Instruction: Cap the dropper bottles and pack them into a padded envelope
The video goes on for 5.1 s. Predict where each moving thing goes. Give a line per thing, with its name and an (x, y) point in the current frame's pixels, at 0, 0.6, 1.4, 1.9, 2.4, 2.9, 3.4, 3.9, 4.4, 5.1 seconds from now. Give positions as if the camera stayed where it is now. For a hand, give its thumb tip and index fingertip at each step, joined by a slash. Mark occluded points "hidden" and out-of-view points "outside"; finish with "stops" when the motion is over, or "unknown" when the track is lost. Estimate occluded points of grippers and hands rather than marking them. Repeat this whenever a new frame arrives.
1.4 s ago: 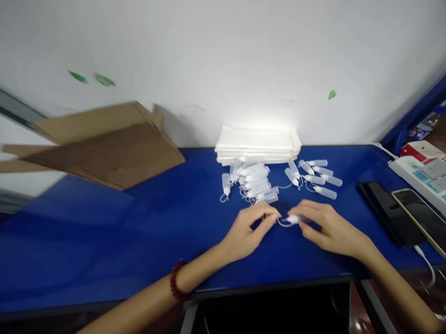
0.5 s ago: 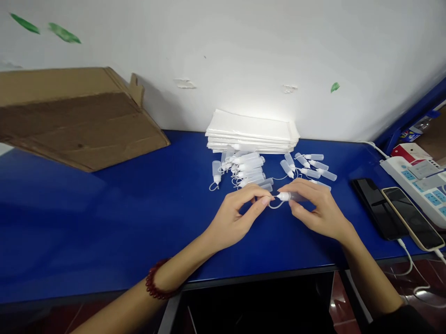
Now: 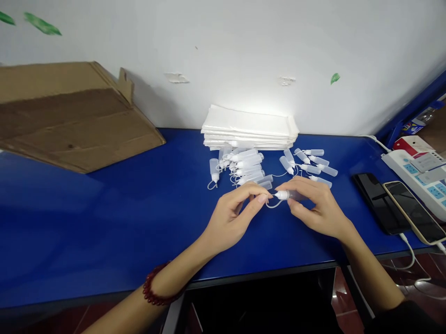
small translucent dropper bottle: (287, 195) (286, 199) (279, 197) (274, 214) (273, 205) (273, 204) (270, 189) (243, 148) hidden hidden
small translucent dropper bottle: (286, 165) (286, 165) (286, 165) (286, 165) (286, 165) (286, 165) (286, 165) (286, 165) (289, 164) (275, 198)
left hand: (268, 195)/(272, 202) (266, 198)/(272, 205) (266, 197)/(269, 206) (264, 210)/(263, 222) (261, 206)/(266, 206) (259, 205)/(264, 214) (251, 195)/(255, 202) (233, 163)/(234, 148) (256, 192)/(265, 185) (261, 190)/(271, 171)
right hand: (291, 201)/(275, 196) (290, 204)/(273, 199) (281, 202)/(270, 203) (280, 216)/(266, 214) (281, 211)/(264, 199) (286, 206)/(264, 202) (291, 189)/(274, 181) (305, 174)/(285, 171) (300, 172)/(286, 170) (279, 197)/(268, 195)

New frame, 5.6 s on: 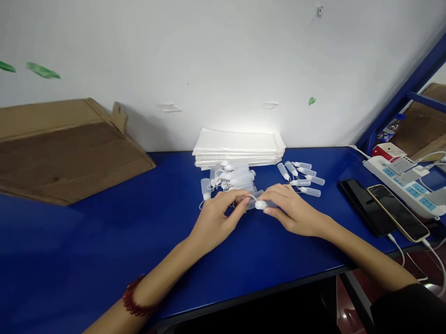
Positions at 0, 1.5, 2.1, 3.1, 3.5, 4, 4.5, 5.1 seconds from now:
small translucent dropper bottle: (264, 204) (261, 198) (263, 206) (261, 206) (268, 203) (264, 217) (274, 201) (272, 202)
left hand: (247, 198)/(251, 195) (251, 204)/(256, 215) (252, 208)/(256, 220) (251, 213)/(255, 224) (247, 207)/(249, 214) (253, 219)/(263, 216) (254, 219)/(265, 217) (257, 211)/(264, 210)
right hand: (264, 208)/(256, 205) (274, 207)/(262, 199) (271, 212)/(261, 206) (272, 214)/(259, 208) (273, 212)/(263, 207) (272, 221)/(265, 224) (278, 207)/(269, 207) (274, 209)/(265, 210)

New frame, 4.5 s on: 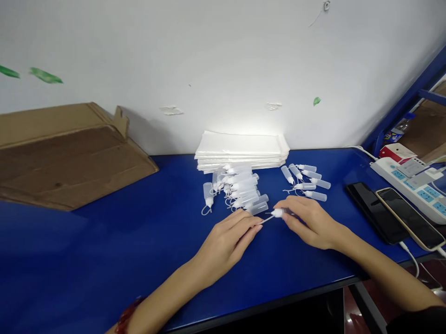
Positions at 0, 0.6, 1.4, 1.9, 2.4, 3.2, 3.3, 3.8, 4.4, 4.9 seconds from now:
small translucent dropper bottle: (282, 213) (277, 215) (281, 217) (285, 211) (282, 220) (277, 230) (277, 231) (278, 230) (269, 234) (270, 227)
left hand: (259, 227)/(270, 225) (261, 218)/(269, 216) (269, 227)/(275, 216) (263, 235)/(268, 239) (255, 230)/(269, 224) (262, 234)/(268, 246) (264, 235)/(269, 248) (265, 237)/(269, 253) (258, 233)/(258, 251) (257, 230)/(261, 233)
right hand: (284, 215)/(274, 214) (280, 216)/(270, 217) (279, 214)/(272, 224) (284, 211)/(277, 217) (279, 224)/(272, 223) (276, 236)/(268, 237) (275, 236)/(269, 239) (280, 238)/(271, 238) (274, 234)/(264, 232) (271, 232)/(262, 224)

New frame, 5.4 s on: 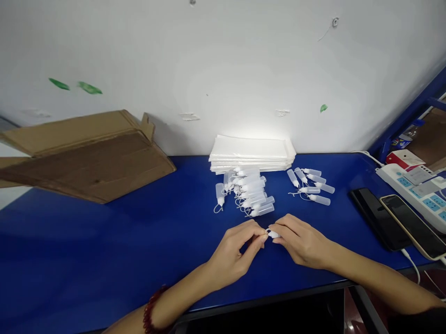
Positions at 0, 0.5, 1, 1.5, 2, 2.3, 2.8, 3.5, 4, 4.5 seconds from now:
small translucent dropper bottle: (275, 235) (274, 224) (232, 172) hidden hidden hidden hidden hidden hidden hidden
small translucent dropper bottle: (310, 190) (310, 190) (309, 191) (308, 191) (307, 191) (308, 194) (300, 202) (285, 218) (282, 224) (282, 224)
left hand: (265, 236)/(267, 247) (257, 224)/(259, 231) (218, 182)/(220, 185) (224, 180)/(225, 169) (236, 190)/(239, 181) (242, 199)/(247, 192) (251, 206)/(256, 200) (266, 224)/(271, 225) (267, 227)/(274, 228) (267, 228)/(275, 229)
right hand: (276, 240)/(267, 233) (282, 230)/(273, 217) (297, 209)/(291, 192) (305, 201)/(298, 188) (316, 196)/(305, 191) (316, 199)/(308, 196) (299, 204)/(296, 201) (285, 221)/(280, 215) (282, 225)/(278, 221) (283, 226)/(280, 223)

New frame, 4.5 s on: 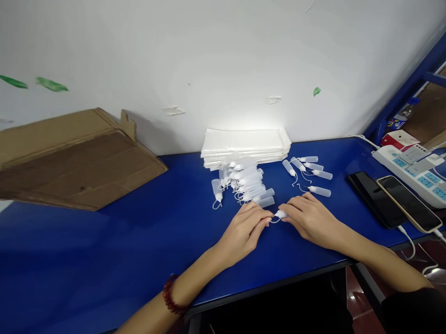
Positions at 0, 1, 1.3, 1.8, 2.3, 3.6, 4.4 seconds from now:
small translucent dropper bottle: (283, 213) (283, 212) (282, 214) (279, 217) (280, 208) (278, 211) (242, 168)
left hand: (268, 219)/(276, 219) (269, 215)/(277, 218) (270, 216)/(278, 220) (269, 216)/(275, 223) (267, 213)/(272, 210) (268, 214)/(273, 218) (229, 179)/(231, 173)
right hand: (284, 215)/(280, 213) (286, 213)/(282, 218) (286, 214)/(281, 217) (283, 215)/(278, 216) (281, 210)/(277, 207) (286, 209)/(274, 209) (312, 188)/(311, 183)

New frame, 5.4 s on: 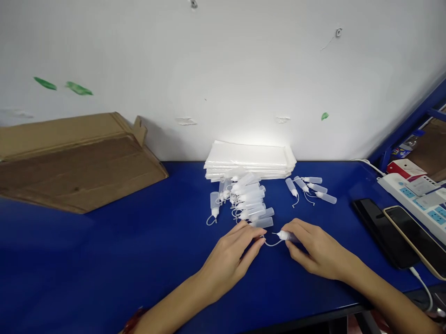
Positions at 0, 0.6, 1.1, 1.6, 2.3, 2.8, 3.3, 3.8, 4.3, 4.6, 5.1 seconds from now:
small translucent dropper bottle: (288, 237) (291, 232) (285, 238) (286, 238) (282, 246) (281, 245) (278, 247) (278, 243) (277, 246) (276, 249) (267, 214)
left hand: (263, 239)/(271, 234) (261, 233)/(263, 243) (263, 239)/(264, 250) (261, 242)/(270, 246) (262, 247)/(276, 246) (263, 248)/(277, 245) (262, 249)/(276, 248) (262, 244)/(275, 240) (265, 247)/(275, 250) (264, 250)/(277, 253) (246, 221)/(251, 223)
right hand: (289, 243)/(280, 239) (292, 238)/(282, 233) (288, 243)/(280, 240) (288, 243)/(280, 238) (285, 252)/(277, 246) (285, 251)/(277, 248) (285, 252)/(277, 253) (283, 249)/(272, 245) (288, 249)/(270, 245) (289, 251)/(270, 249) (291, 224)/(290, 199)

